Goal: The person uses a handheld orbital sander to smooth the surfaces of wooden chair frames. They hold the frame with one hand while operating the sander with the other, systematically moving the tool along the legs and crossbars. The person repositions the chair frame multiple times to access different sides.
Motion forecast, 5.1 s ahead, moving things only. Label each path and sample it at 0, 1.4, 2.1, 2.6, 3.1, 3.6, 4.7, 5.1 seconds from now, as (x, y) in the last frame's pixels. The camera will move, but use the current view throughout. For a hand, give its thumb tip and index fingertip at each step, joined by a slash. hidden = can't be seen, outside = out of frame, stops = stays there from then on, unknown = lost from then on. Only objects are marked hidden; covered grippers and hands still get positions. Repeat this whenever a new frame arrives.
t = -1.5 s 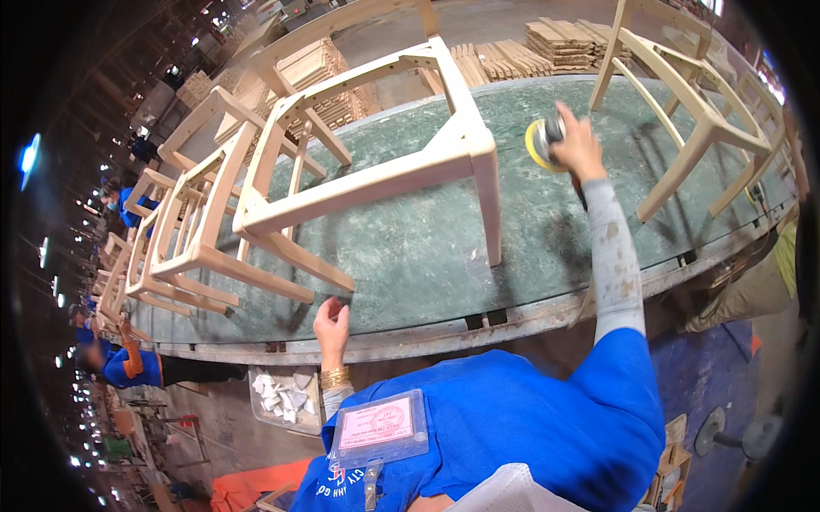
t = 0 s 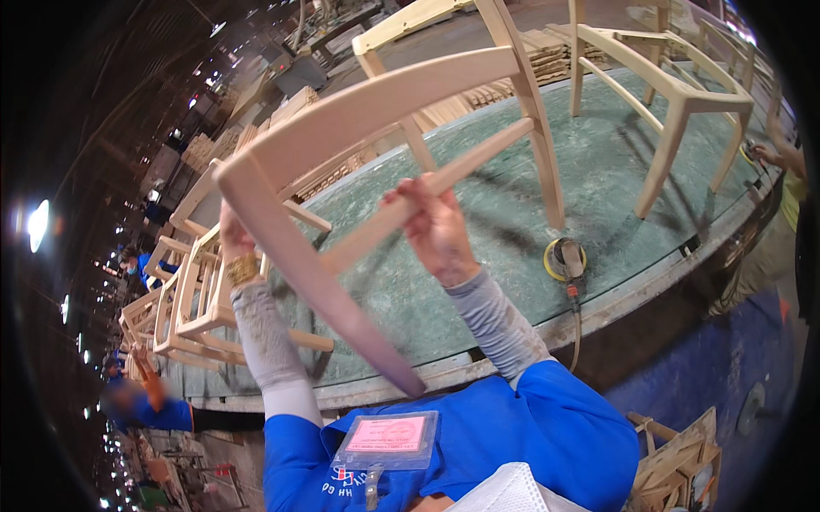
wooden chair frame: (391, 160) (355, 144) (359, 149) (349, 152) (353, 152) (349, 159) (346, 188) (345, 188)
orbital sander with yellow pad: (565, 260) (565, 260) (573, 255) (567, 256) (539, 299) (460, 322) (228, 182) (241, 162)
left hand: (229, 198)/(243, 186) (261, 249)/(248, 232) (250, 227)/(243, 217) (251, 235)/(241, 223) (262, 245)/(246, 226) (254, 259)/(265, 243) (286, 306)/(288, 286) (288, 307)/(291, 288)
right hand: (419, 181)/(418, 180) (526, 183)/(524, 183) (573, 258)/(595, 239) (571, 258)/(580, 233) (549, 300)/(549, 265) (479, 326)/(481, 287) (288, 136)/(261, 80) (294, 120)/(277, 60)

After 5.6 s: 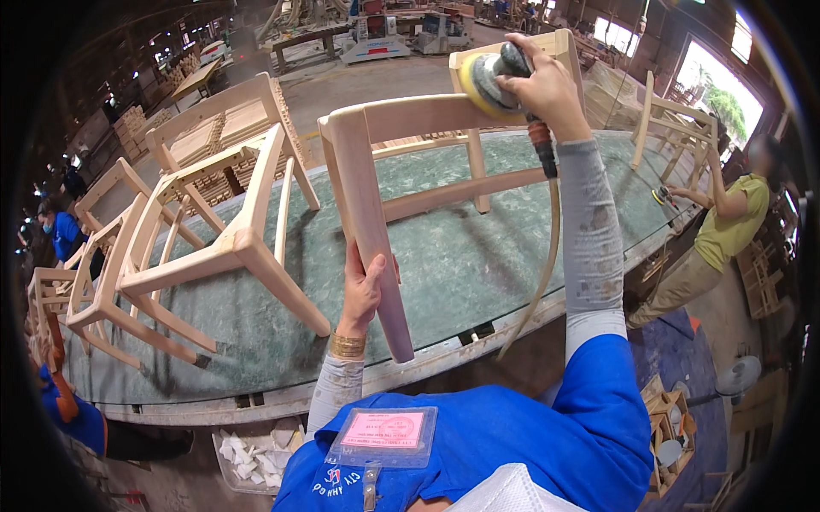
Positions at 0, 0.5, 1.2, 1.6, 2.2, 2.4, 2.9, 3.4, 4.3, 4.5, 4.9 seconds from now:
wooden chair frame: (442, 156) (444, 150) (413, 151) (404, 159) (385, 146) (375, 147) (384, 143) (405, 165) (395, 167) (397, 162) (395, 159)
orbital sander with yellow pad: (495, 81) (471, 96) (427, 73) (347, 133) (334, 15) (326, 87) (352, 44) (354, 130) (345, 142) (343, 105) (357, 117)
left hand: (381, 254)/(374, 237) (375, 240)/(369, 224) (348, 203)/(374, 199) (350, 197)/(368, 183) (355, 187)/(375, 173) (349, 188)/(368, 174) (355, 189)/(376, 175) (368, 212)/(394, 203) (367, 227)/(408, 212) stops
right hand: (505, 77)/(514, 36) (485, 110)/(505, 63) (443, 79)/(448, 32) (375, 132)/(344, 89) (346, 22)/outside (352, 85)/(310, 55) (373, 50)/(350, 10) (376, 141)/(360, 85) (364, 146)/(326, 97) (361, 124)/(332, 72) (374, 134)/(356, 75)

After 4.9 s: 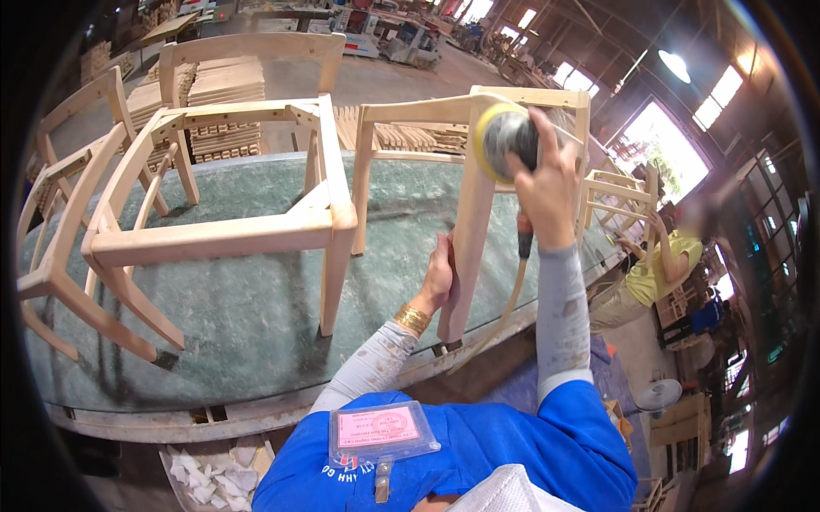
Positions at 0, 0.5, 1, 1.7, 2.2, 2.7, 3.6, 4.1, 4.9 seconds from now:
wooden chair frame: (471, 177) (470, 172) (479, 165) (474, 164) (484, 171) (509, 166) (502, 158) (507, 162) (561, 186)
orbital sander with yellow pad: (509, 142) (501, 175) (523, 228) (514, 255) (501, 317) (489, 327) (499, 295) stops
left hand: (439, 232)/(462, 226) (434, 232)/(461, 231) (436, 225)/(457, 220) (436, 216)/(454, 210) (439, 209)/(457, 205) (423, 200)/(445, 203) (427, 209)/(435, 206) (439, 212)/(449, 213) (451, 221)/(452, 189)
right hand: (515, 161)/(533, 114) (507, 180)/(533, 136) (525, 239)/(548, 195) (521, 268)/(537, 224) (504, 336)/(526, 301) (485, 339)/(509, 305) (500, 259)/(504, 247) (464, 260)/(459, 235) (525, 443)/(519, 450)

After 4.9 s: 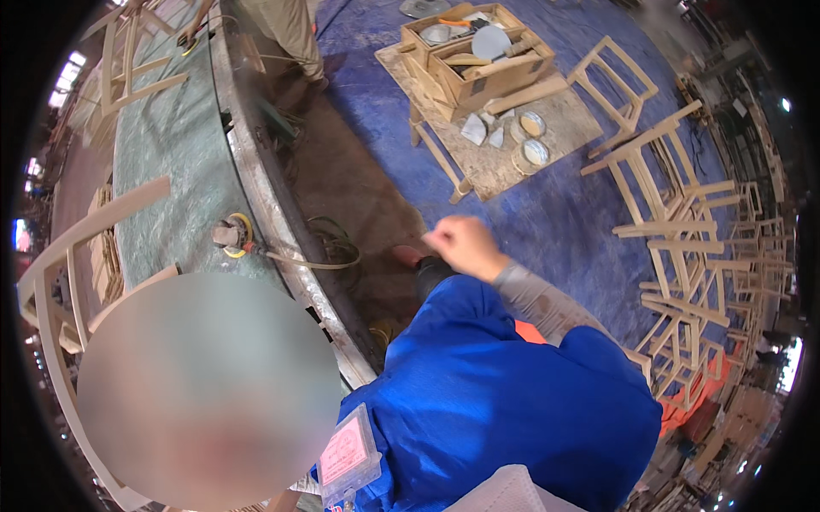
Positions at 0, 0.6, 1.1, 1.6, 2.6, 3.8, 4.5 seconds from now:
wooden chair frame: (83, 301) (102, 358) (106, 377) (109, 378) (109, 382) (90, 364) (101, 379)
small gray sandpaper piece: hidden (475, 134) (66, 213) (52, 238) (50, 251) (236, 175) hidden
left hand: (208, 461)/(178, 445) (198, 445)/(189, 437) (199, 417)/(187, 414) (203, 427)/(196, 422) (203, 425)/(197, 421) (200, 460)/(184, 446) (177, 433)/(169, 425)
right hand: (430, 234)/(439, 238) (462, 141)/(464, 131) (66, 219)/(65, 204) (45, 248)/(43, 245) (47, 251)/(46, 247) (234, 174)/(235, 164) (438, 125)/(446, 109)

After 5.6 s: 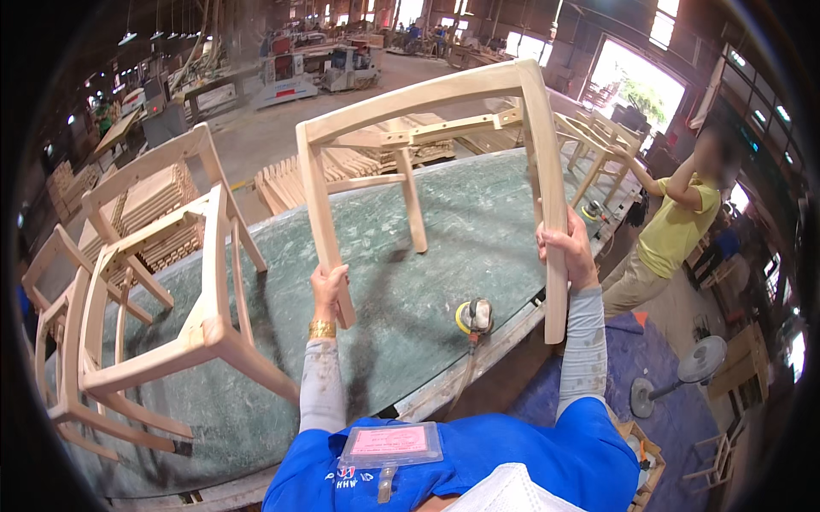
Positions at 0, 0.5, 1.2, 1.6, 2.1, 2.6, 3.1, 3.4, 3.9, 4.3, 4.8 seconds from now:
wooden chair frame: (423, 154) (417, 158) (406, 150) (399, 148) (403, 154) (410, 159) (410, 159) (414, 160) (416, 170) (414, 171) (394, 156)
orbital sander with yellow pad: (474, 316) (474, 316) (474, 316) (474, 317) (506, 246) (555, 152) (559, 155) (559, 144) (566, 183) (546, 335) (439, 367)
left hand: (347, 264)/(339, 265) (306, 274)/(295, 270) (301, 253)/(308, 258) (309, 256)/(314, 259) (335, 312)/(327, 309) (348, 333)/(336, 324) (350, 336)/(336, 327) (347, 337)/(335, 327) (339, 326)/(330, 318) (292, 296)/(321, 298) (304, 255)/(329, 250)
right hand: (545, 235)/(542, 202) (546, 165)/(504, 170) (522, 260)/(507, 265) (468, 316)/(486, 293) (513, 273)/(521, 229) (561, 157)/(569, 121) (565, 162)/(571, 124) (564, 159)/(571, 122) (567, 195)/(574, 159) (543, 350)/(561, 315) (445, 367)/(443, 334)

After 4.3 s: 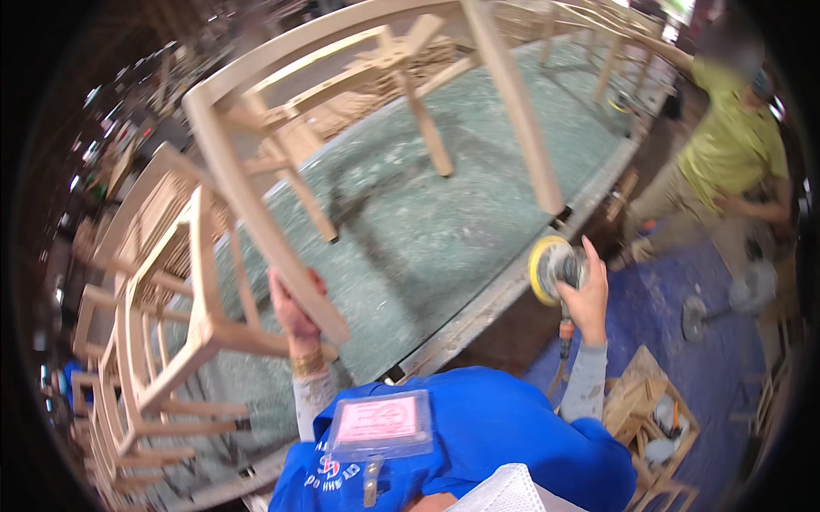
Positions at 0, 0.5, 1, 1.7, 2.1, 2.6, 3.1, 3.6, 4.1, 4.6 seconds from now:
wooden chair frame: (365, 102) (325, 98) (309, 120) (274, 157) (295, 136) (302, 147) (301, 152) (301, 161) (294, 158) (304, 150)
orbital sander with yellow pad: (559, 270) (452, 307) (410, 310) (400, 309) (400, 309) (400, 309) (413, 301) (290, 365) (308, 352) (313, 348)
left hand: (271, 270)/(300, 264) (273, 226)/(294, 214) (261, 227)/(287, 202) (306, 251)/(320, 219) (368, 265)/(369, 229) (284, 112)/(277, 93) (284, 110)/(290, 95) (300, 108)/(304, 92) (311, 107)/(316, 91) (323, 101)/(331, 88)
right hand: (565, 283)/(584, 238) (467, 301)/(459, 265) (420, 291)/(420, 259) (500, 182)/(522, 151) (425, 246)/(413, 228) (396, 250)/(415, 235) (424, 301)/(429, 271) (412, 378)/(353, 346) (428, 348)/(369, 319) (441, 344)/(378, 311)

